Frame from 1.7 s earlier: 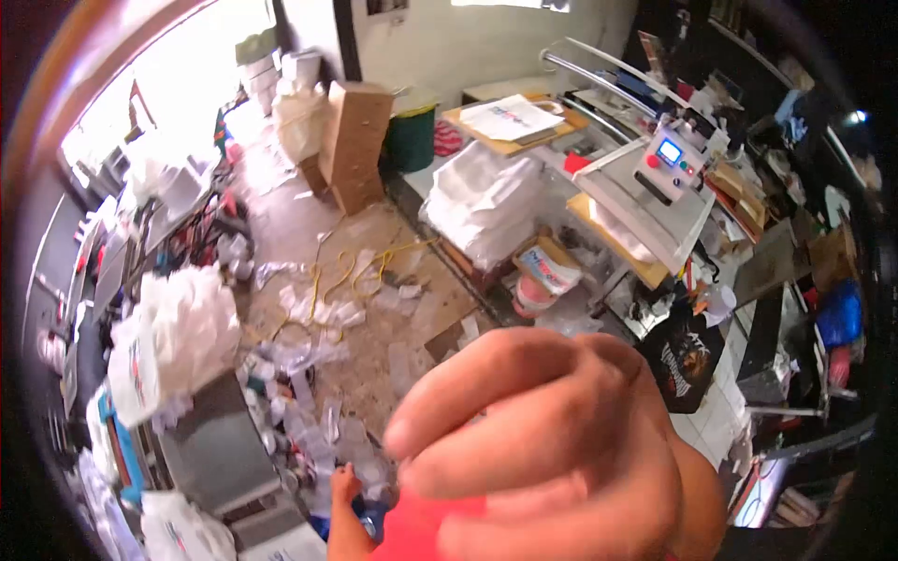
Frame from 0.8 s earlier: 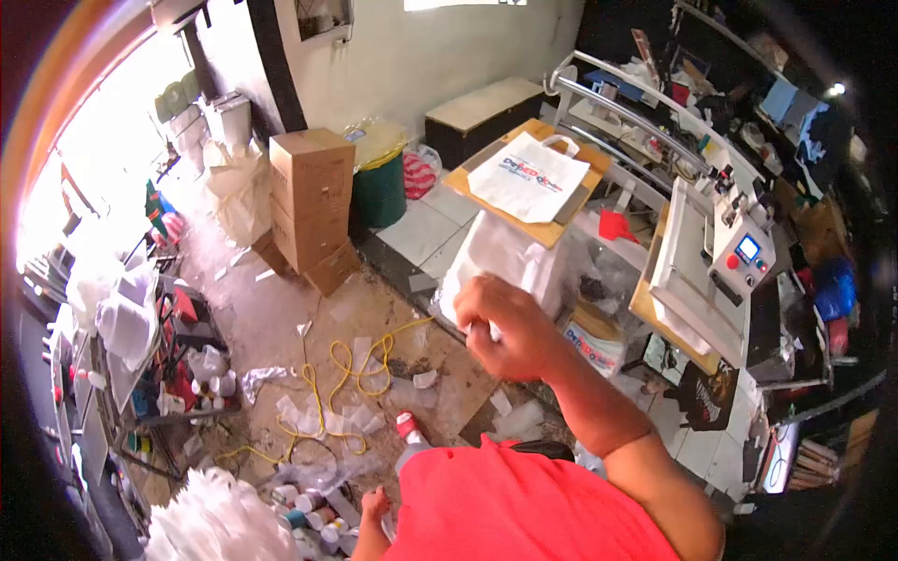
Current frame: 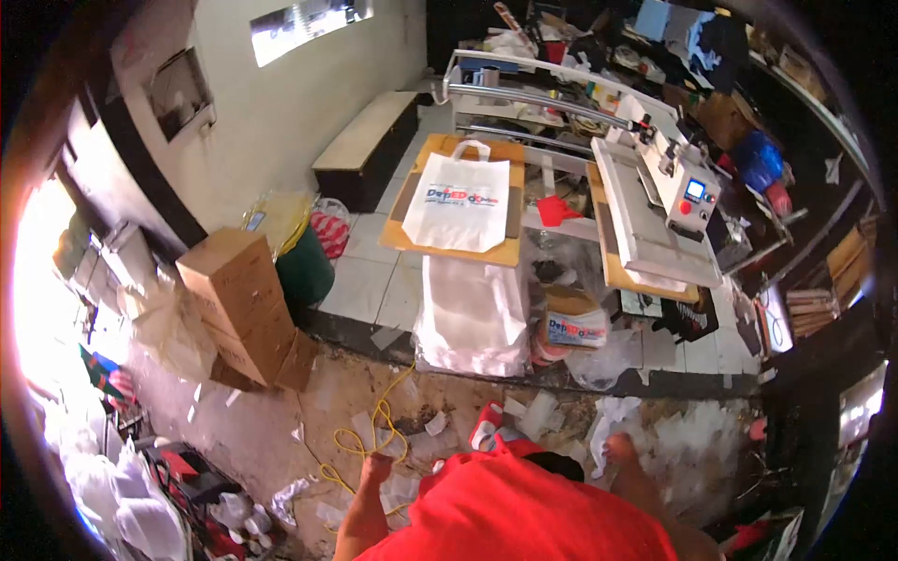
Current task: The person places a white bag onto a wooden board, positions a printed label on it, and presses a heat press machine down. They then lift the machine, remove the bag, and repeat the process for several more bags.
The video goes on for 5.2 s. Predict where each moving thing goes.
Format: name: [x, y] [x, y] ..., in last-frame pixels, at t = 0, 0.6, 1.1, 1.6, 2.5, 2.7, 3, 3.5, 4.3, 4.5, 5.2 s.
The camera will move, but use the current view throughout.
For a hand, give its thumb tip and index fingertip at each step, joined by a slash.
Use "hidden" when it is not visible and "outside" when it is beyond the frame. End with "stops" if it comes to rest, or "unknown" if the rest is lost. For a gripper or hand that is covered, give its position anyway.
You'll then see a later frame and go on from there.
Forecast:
left hand: [389, 456]/[383, 460] [356, 429]/[357, 433] [316, 176]/[317, 156] [295, 140]/[299, 136] [353, 182]/[342, 195] [328, 360]/[323, 360] [314, 452]/[311, 451] [359, 342]/[357, 339] [322, 400]/[321, 399] [319, 370]/[321, 373] [329, 387]/[328, 391]
right hand: [616, 428]/[605, 433] [528, 319]/[533, 325] [552, 379]/[557, 393] [518, 444]/[520, 453] [537, 391]/[535, 394] [522, 363]/[523, 366] [511, 308]/[525, 307] [508, 251]/[518, 245] [529, 267]/[537, 268] [519, 298]/[533, 296] [521, 321]/[528, 324]

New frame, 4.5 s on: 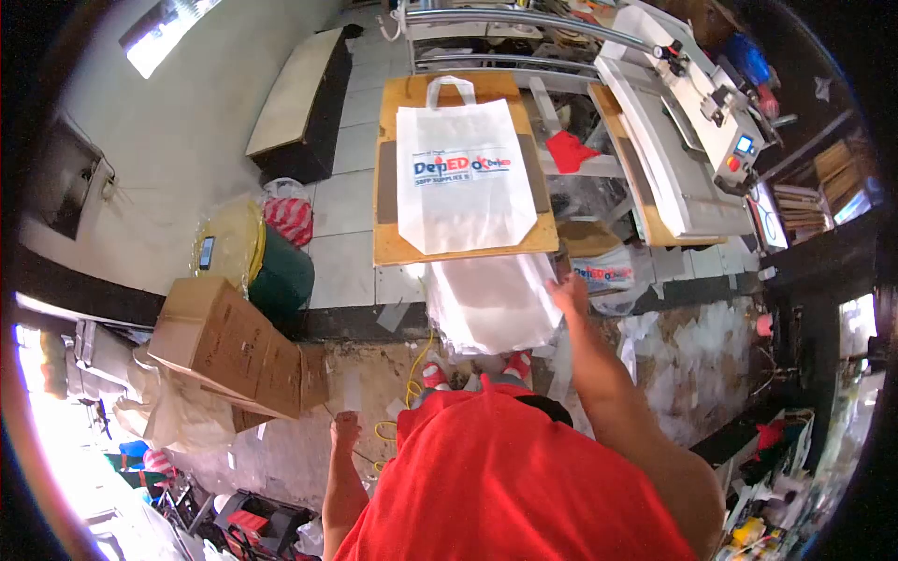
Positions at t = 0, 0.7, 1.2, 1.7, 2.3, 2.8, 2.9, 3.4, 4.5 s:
white tote bag: [491, 299] [500, 299] [524, 329] [563, 395] hidden [459, 170] stops
left hand: [355, 413]/[357, 413] [372, 424]/[371, 428] [452, 352]/[451, 350] [507, 396]/[508, 381] unknown
right hand: [553, 274]/[567, 267] [564, 303]/[570, 302] [573, 382]/[587, 370] [630, 422]/[633, 408] unknown

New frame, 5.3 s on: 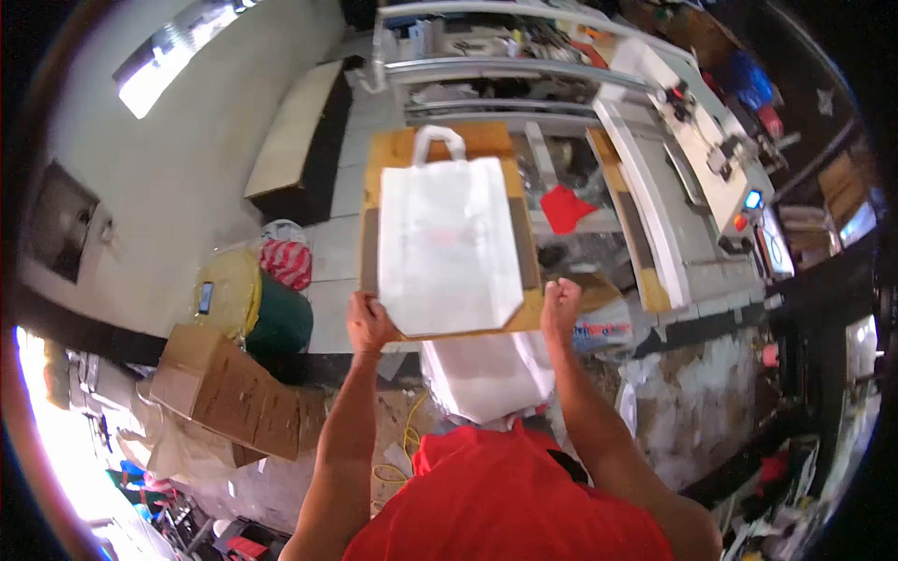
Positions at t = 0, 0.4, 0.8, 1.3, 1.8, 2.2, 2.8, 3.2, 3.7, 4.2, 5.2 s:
printed DepEd label sheet: [600, 331] [600, 331] [597, 328] [603, 323] [547, 365] [449, 239] stops
sliding heat press head with control panel: [699, 182] [699, 182] [699, 182] [699, 182] [699, 182] [699, 182] [699, 182] [699, 182] [699, 182] [694, 184] [513, 194]
left hand: [371, 299]/[371, 293] [365, 293]/[360, 291] [355, 301]/[343, 298] [353, 297]/[341, 292] [507, 347]/[501, 321] [401, 235]/[390, 226] [412, 267]/[399, 243] [404, 265]/[392, 241] [359, 302]/[359, 304] [352, 297]/[361, 304] [331, 299]/[334, 301]
right hand: [548, 284]/[558, 281] [588, 358]/[593, 359] [583, 322]/[584, 309] [600, 317]/[600, 313] [549, 329]/[544, 318] [514, 258]/[523, 231] [480, 264]/[484, 238] [481, 264]/[486, 234] [666, 274]/[674, 262] [716, 245]/[731, 236] [489, 261]/[512, 266]

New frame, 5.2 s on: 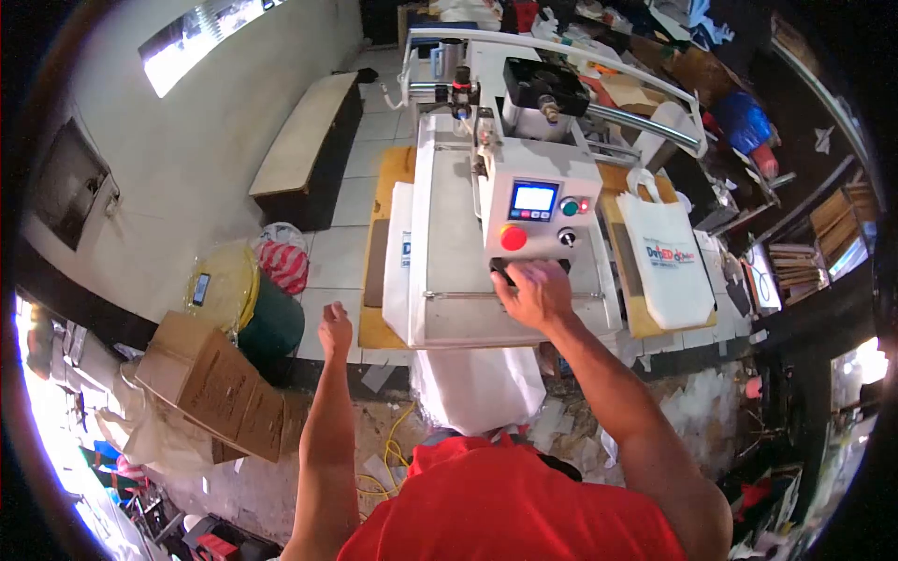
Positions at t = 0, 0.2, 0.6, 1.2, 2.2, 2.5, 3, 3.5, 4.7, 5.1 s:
sliding heat press head with control panel: [519, 217] [487, 216] [469, 225] stops
white tote bag with printed logo: [666, 257] [666, 257] [666, 257] [666, 257] [673, 260] [674, 260] [682, 266] [697, 290] hidden hidden
left hand: [335, 301]/[337, 304] [295, 311]/[296, 306] [463, 297]/[468, 283] [505, 256]/[502, 254] [544, 440]/[546, 432] [539, 472]/[538, 466] [613, 477]/[609, 471] [672, 446]/[657, 434] unknown
right hand: [497, 274]/[517, 281] [462, 276]/[480, 280] [601, 331]/[606, 315] [645, 336]/[648, 327] [662, 317]/[668, 300] [655, 313]/[662, 298] [665, 314]/[673, 294] [687, 325]/[690, 306] [591, 498]/[590, 494] [579, 528]/[578, 522]

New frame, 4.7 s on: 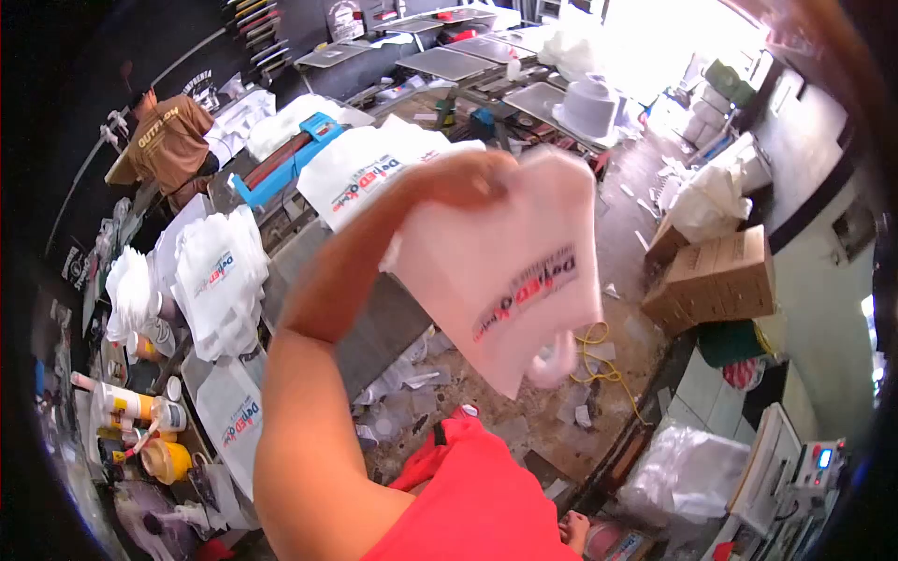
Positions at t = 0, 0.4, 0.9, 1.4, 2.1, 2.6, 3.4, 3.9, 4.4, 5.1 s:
white tote bag with printed logo: [508, 273] [392, 149] [393, 171] [393, 171] [393, 171] hidden hidden hidden hidden hidden
white tote bag: [681, 474] [681, 474] [681, 474] [681, 474] [685, 480] [690, 543] outside outside stops
left hand: [500, 196]/[516, 180] [403, 150]/[390, 129] [483, 231]/[493, 217] [505, 417]/[508, 406] [528, 467]/[519, 458] [712, 513]/[716, 505] outside outside outside outside
right hand: [570, 508]/[569, 510] [558, 483]/[559, 485] [568, 489]/[571, 490] [616, 530]/[609, 536] [665, 517]/[662, 518] outside outside outside outside outside

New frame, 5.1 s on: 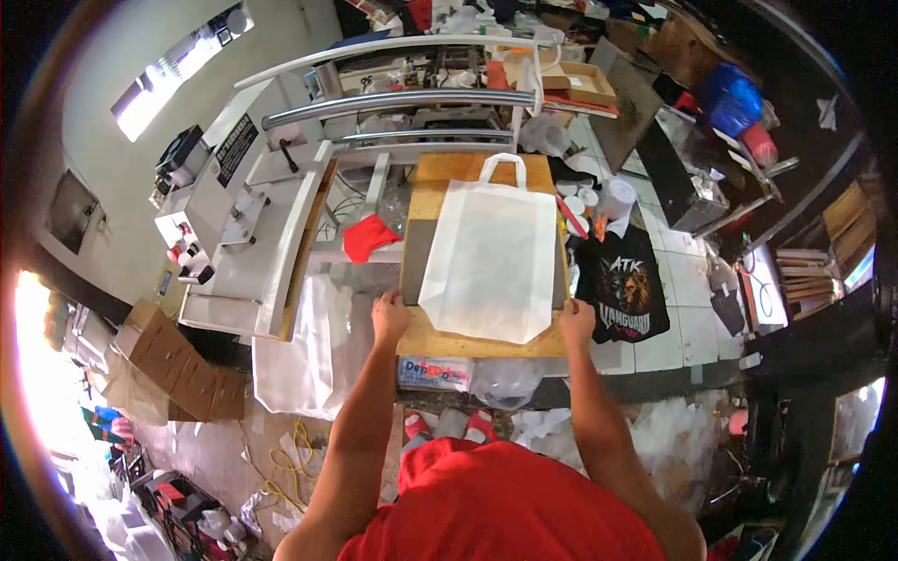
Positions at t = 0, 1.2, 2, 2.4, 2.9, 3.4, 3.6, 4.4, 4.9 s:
white tote bag: [491, 259] [493, 260] [485, 273] [485, 276] [484, 287] stops
printed DepEd label sheet: [434, 372] [434, 372] [434, 372] [434, 372] [434, 372] [434, 372] [436, 371] [435, 418] [482, 277]
left hand: [400, 294]/[397, 286] [418, 293]/[405, 284] [425, 324]/[416, 310] [422, 325]/[415, 312] [403, 343]/[396, 330] [366, 525]/[363, 522] [364, 551]/[360, 549] [399, 414]/[389, 390] [431, 263]/[426, 255]
right hand: [567, 297]/[572, 298] [546, 310]/[563, 303] [546, 324]/[556, 312] [549, 325]/[555, 313] [571, 356]/[577, 352] [459, 368]/[468, 358] [464, 363]/[471, 352] [460, 388]/[453, 384] [541, 279]/[553, 264]

